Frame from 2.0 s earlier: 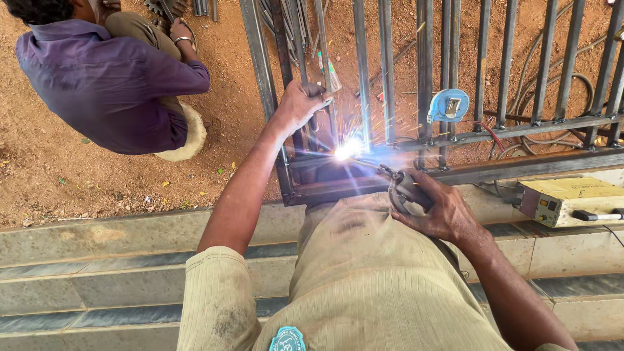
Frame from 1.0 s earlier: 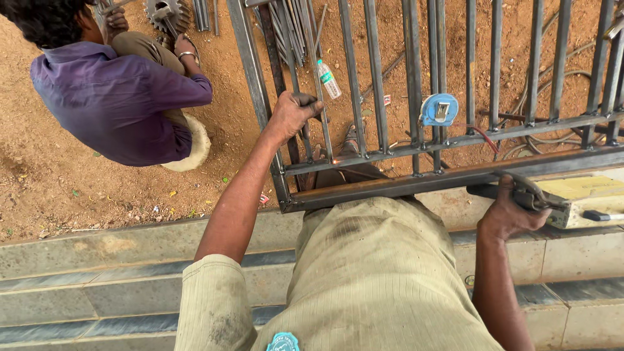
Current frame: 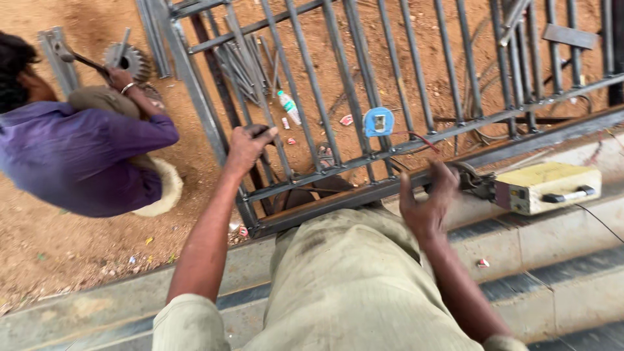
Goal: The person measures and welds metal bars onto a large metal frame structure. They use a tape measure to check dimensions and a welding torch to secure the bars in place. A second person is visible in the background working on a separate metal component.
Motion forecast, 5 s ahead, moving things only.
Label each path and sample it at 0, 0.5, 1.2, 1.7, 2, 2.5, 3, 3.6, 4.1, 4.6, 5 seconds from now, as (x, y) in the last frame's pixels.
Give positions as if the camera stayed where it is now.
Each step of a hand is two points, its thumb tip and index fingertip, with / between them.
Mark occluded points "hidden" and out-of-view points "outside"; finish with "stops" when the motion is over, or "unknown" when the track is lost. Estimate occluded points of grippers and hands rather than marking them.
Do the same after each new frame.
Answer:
blue tape measure: (378, 122) (376, 125) (390, 120) (392, 100) (389, 97) (389, 96) (384, 97) (464, 60) (495, 48) (517, 38) (451, 75)
short square steel bar: (513, 17) (513, 17) (513, 17) (513, 17) (513, 17) (513, 17) (513, 17) (513, 17) outside outside outside
left hand: (275, 132)/(272, 132) (299, 150)/(293, 149) (263, 134)/(265, 149) (252, 136)/(244, 137) (251, 135)/(243, 136) (251, 135)/(243, 135) (254, 131)/(246, 132) (254, 153)/(245, 155) (257, 168)/(248, 169) (265, 154)/(260, 152) (261, 126)/(256, 124)
right hand: (402, 178)/(434, 162) (359, 142)/(375, 103) (376, 123)/(373, 115) (384, 116)/(377, 110) (386, 115)/(376, 108) (384, 115)/(375, 107) (382, 116)/(373, 109) (478, 35)/(476, 28) (496, 35)/(508, 40) (511, 12)/(549, 8) (453, 51)/(453, 48)

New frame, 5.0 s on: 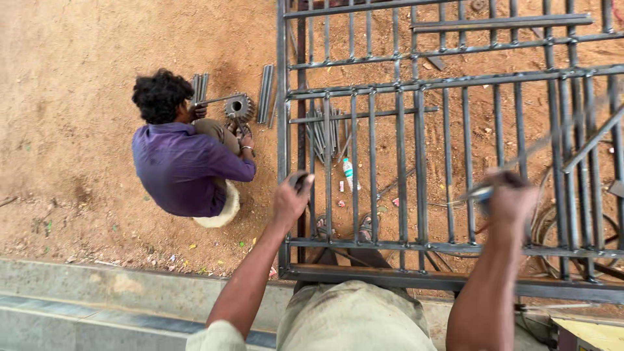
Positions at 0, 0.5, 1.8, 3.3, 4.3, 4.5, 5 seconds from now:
blue tape measure: (487, 195) (340, 205) (339, 205) (443, 99) (438, 98) (440, 97) (407, 95)
short square steel bar: (554, 134) (324, 148) (328, 165) stops
left hand: (311, 181)/(308, 177) (330, 166)/(333, 161) (335, 177)/(325, 178) (331, 176)/(326, 176) (330, 177)/(326, 176) stops
right hand: (493, 176)/(493, 174) (324, 204)/(333, 197) (360, 198)/(331, 212) (428, 114)/(430, 109) (424, 113)/(425, 109) (427, 113)/(427, 109) (394, 109)/(393, 106)

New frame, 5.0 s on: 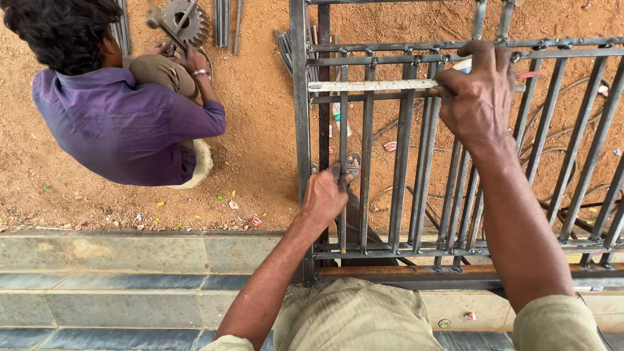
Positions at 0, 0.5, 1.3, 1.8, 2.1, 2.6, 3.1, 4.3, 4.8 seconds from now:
blue tape measure: (464, 67) (463, 65) (492, 69) (510, 67) (510, 67) (508, 69) (505, 67) (505, 65) (470, 66)
right hand: (440, 86)/(440, 82) (440, 86)/(441, 85) (462, 89)/(464, 83) (477, 93)/(482, 87) (480, 91)/(483, 86) (479, 91)/(481, 87) (479, 91)/(481, 85) (478, 89)/(480, 85) (445, 88)/(447, 83)

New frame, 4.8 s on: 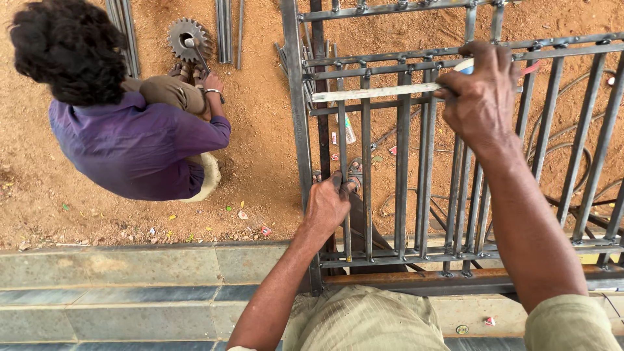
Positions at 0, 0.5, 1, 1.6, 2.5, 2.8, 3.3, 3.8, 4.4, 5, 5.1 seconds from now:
blue tape measure: (465, 67) (456, 67) (456, 68) (455, 68) (456, 67) (456, 67) (457, 68) (484, 91) (485, 98) (501, 91) (501, 91)
right hand: (441, 90)/(443, 86) (433, 93)/(434, 90) (434, 95)/(434, 89) (434, 92)/(437, 89) (434, 94)/(436, 89) (433, 94)/(435, 90) (434, 93)/(435, 90) (464, 94)/(484, 72) (488, 91)/(486, 81) (396, 72)/(394, 37) (360, 59)/(352, 35)

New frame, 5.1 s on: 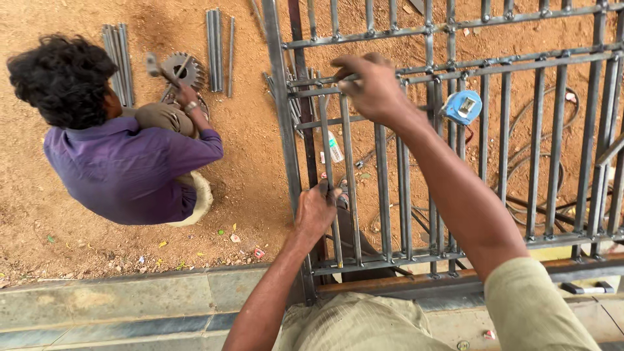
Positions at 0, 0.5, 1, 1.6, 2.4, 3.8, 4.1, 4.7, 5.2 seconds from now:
welding electrode holder: hidden hidden hidden (517, 297) (526, 295) (355, 161) stops
left hand: (335, 193)/(331, 189) (330, 193)/(333, 190) (329, 199)/(332, 187) (341, 185)/(335, 189) (332, 183)/(328, 182) (331, 181)/(334, 185) (335, 182)/(334, 185) stops
right hand: (339, 83)/(331, 63) (327, 86)/(316, 83) (323, 87)/(319, 80) (447, 233)/(453, 231) (513, 276)/(537, 284) (343, 178)/(376, 126) (343, 179)/(377, 127) (345, 179)/(377, 130) (343, 182)/(371, 135)

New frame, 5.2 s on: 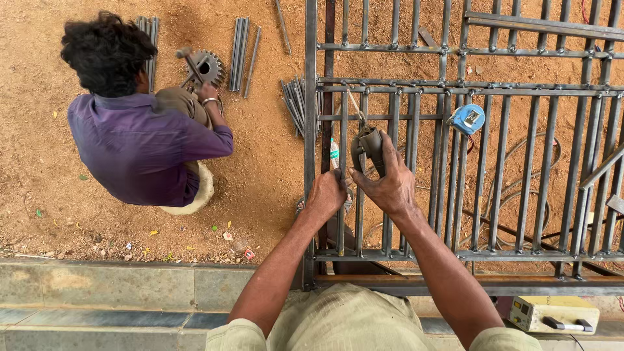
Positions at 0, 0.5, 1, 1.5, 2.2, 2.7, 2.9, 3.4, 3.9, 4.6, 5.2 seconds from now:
welding electrode holder: (369, 148) (367, 149) (367, 149) (367, 148) (369, 150) (383, 147) (415, 158) (519, 294) (477, 317) (472, 300) (500, 297)
short square steel bar: (342, 173) (342, 172) (342, 171) (342, 172) (341, 172) (342, 169) (343, 169) (350, 159) (347, 168) (336, 160) (347, 185)
left hand: (343, 180)/(339, 182) (344, 181)/(341, 181) (340, 182)/(340, 179) (342, 183)/(341, 183) (347, 178)/(340, 185) (343, 178)/(341, 182) (347, 177)/(341, 183) (353, 163)/(345, 167) (356, 170)/(344, 173) (348, 171)/(330, 161) (340, 234)/(341, 189)
right hand: (353, 174)/(384, 131) (352, 174)/(383, 131) (352, 174)/(384, 131) (351, 172)/(385, 129) (353, 173)/(384, 130) (361, 170)/(400, 130) (385, 177)/(427, 141) (479, 276)/(529, 287) (463, 288)/(486, 300) (456, 276)/(474, 282) (483, 273)/(496, 275)

